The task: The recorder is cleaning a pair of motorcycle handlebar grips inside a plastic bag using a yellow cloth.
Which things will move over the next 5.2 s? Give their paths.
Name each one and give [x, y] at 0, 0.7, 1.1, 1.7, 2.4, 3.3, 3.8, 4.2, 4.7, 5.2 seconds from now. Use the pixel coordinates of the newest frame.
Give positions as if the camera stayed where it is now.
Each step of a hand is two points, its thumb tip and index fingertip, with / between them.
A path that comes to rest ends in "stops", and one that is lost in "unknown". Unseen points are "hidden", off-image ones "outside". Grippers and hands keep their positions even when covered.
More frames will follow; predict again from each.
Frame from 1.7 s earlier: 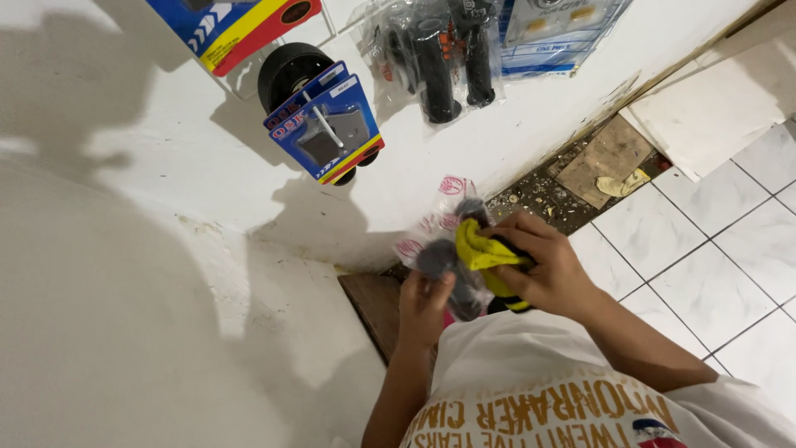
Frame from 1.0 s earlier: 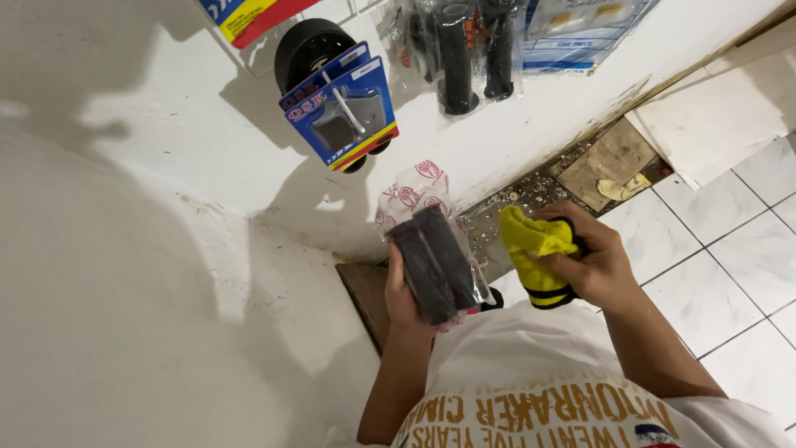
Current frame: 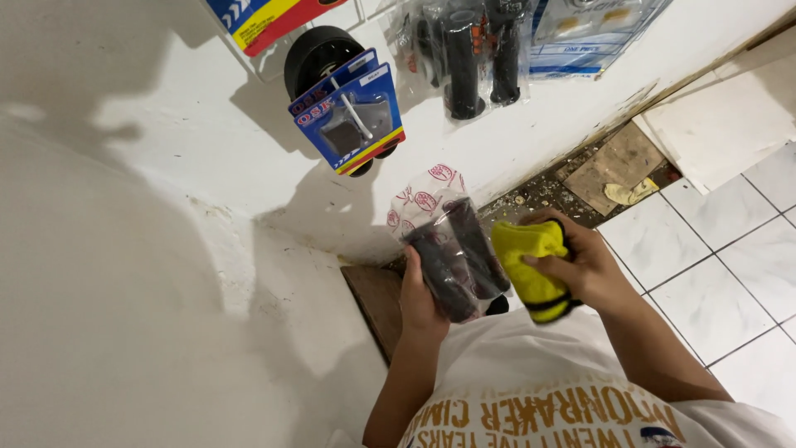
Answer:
black handlebar grips in clear plastic bag: [450, 251] [454, 252] [463, 254] [465, 261] [444, 256] [443, 254] [442, 254] [446, 259] [453, 260] [455, 264]
yellow cloth with black trim: [532, 268] [517, 296] [509, 306] [511, 309] [543, 298] [543, 275] [527, 274] [486, 264] [487, 270] [490, 286]
left hand: [407, 248]/[438, 239] [427, 261]/[436, 240] [440, 265]/[446, 253] [450, 272]/[458, 250] [403, 245]/[462, 230] [401, 243]/[455, 225] [411, 249]/[441, 231] [421, 260]/[451, 243] [429, 258]/[458, 245] [429, 260]/[460, 247]
right hand: [529, 262]/[520, 228] [480, 303]/[485, 244] [468, 312]/[470, 256] [472, 310]/[474, 267] [529, 282]/[532, 228] [535, 232]/[534, 209] [524, 252]/[525, 221] [493, 279]/[483, 256] [494, 282]/[493, 250] [505, 312]/[489, 269]

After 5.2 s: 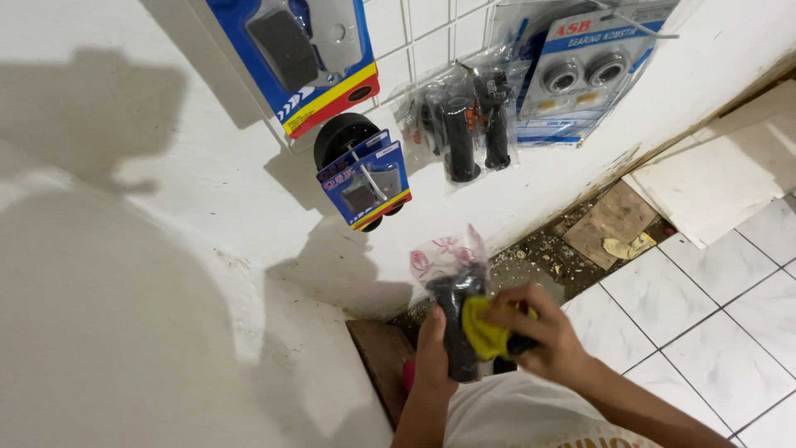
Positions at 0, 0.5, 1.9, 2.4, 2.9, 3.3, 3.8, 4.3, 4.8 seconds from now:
black handlebar grips in clear plastic bag: [456, 309] [444, 304] [467, 304] [460, 299] [455, 304] [444, 304] [432, 299] stops
yellow cloth with black trim: [490, 329] [484, 356] [504, 338] [488, 360] [481, 367] [477, 381] [467, 354] [453, 347] [453, 329]
left hand: [432, 306]/[461, 293] [412, 301]/[452, 285] [432, 298]/[470, 294] [435, 307]/[465, 300] [428, 311]/[453, 302] [425, 311]/[447, 301] [422, 309]/[433, 290] [405, 302]/[420, 290] [410, 302]/[425, 286]
right hand: [506, 354]/[488, 312] [498, 368]/[474, 349] [514, 353]/[495, 314] [514, 376]/[482, 346] [495, 381]/[469, 356] [497, 399]/[463, 371] [479, 370]/[450, 346] [461, 357]/[435, 336] [461, 336]/[437, 315]

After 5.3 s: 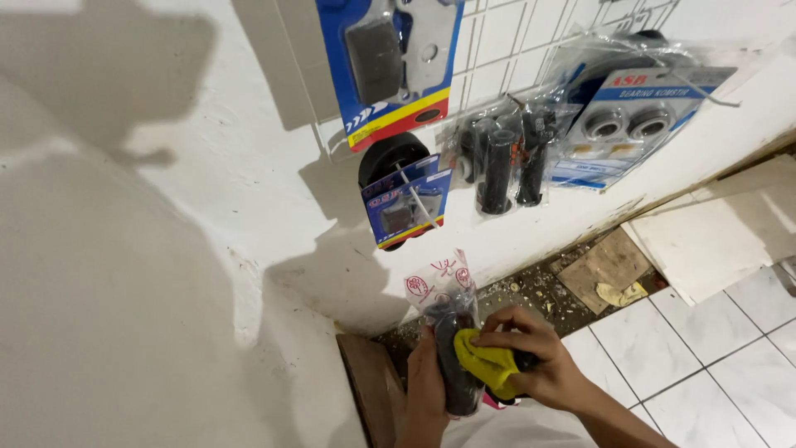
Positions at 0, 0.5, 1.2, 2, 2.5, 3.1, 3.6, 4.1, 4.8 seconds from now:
black handlebar grips in clear plastic bag: [453, 335] [444, 315] [445, 310] [444, 300] [448, 294] [443, 292] [448, 306] [456, 317] [480, 331]
yellow cloth with black trim: [489, 365] [522, 341] [508, 341] [468, 324] [469, 328] [471, 310] [479, 329] [504, 336] [536, 351]
left hand: [425, 331]/[458, 325] [413, 307]/[454, 292] [423, 309]/[458, 297] [418, 304]/[445, 295] [422, 299]/[439, 281] [416, 299]/[440, 283] [420, 314]/[444, 301] [424, 319]/[449, 308] [451, 332]/[472, 321]
right hand: [510, 383]/[479, 344] [527, 319]/[505, 298] [518, 333]/[492, 317] [477, 333]/[462, 315] [470, 336]/[459, 318] [460, 316]/[460, 295] [480, 339]/[472, 314] [510, 345]/[502, 316] [541, 368]/[530, 337]

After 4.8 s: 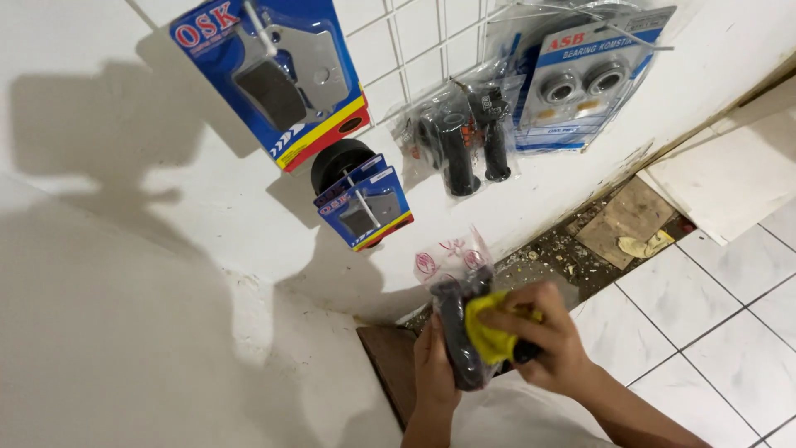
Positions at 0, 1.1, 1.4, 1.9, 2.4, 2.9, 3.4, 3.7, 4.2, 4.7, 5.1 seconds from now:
yellow cloth with black trim: [495, 330] [486, 359] [510, 340] [502, 357] [503, 364] [486, 375] [480, 355] [477, 349] [478, 329] [491, 334] [491, 342]
left hand: [434, 319]/[456, 306] [421, 311]/[454, 301] [434, 317]/[465, 305] [425, 313]/[461, 305] [424, 310]/[456, 301] [429, 309]/[456, 296] [427, 309]/[448, 297] [438, 313]/[454, 302] [442, 328]/[438, 299] [441, 326]/[448, 303] [459, 337]/[455, 306]
right hand: [505, 345]/[486, 317] [496, 380]/[472, 340] [523, 352]/[503, 311] [520, 372]/[491, 329] [514, 381]/[487, 342] [505, 388]/[474, 358] [496, 373]/[468, 338] [486, 365]/[465, 338] [486, 334]/[472, 309] [499, 353]/[482, 314] [499, 356]/[484, 322]

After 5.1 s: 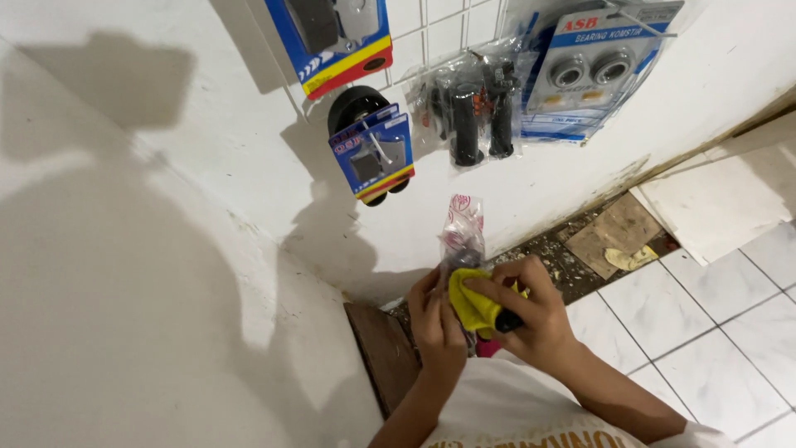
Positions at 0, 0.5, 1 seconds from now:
yellow cloth with black trim: [479, 301] [475, 305] [499, 286]
left hand: [447, 300]/[445, 271] [463, 301]/[452, 277] [420, 283]/[443, 271]
right hand: [485, 317]/[474, 280] [490, 322]/[467, 283] [503, 316]/[495, 261]

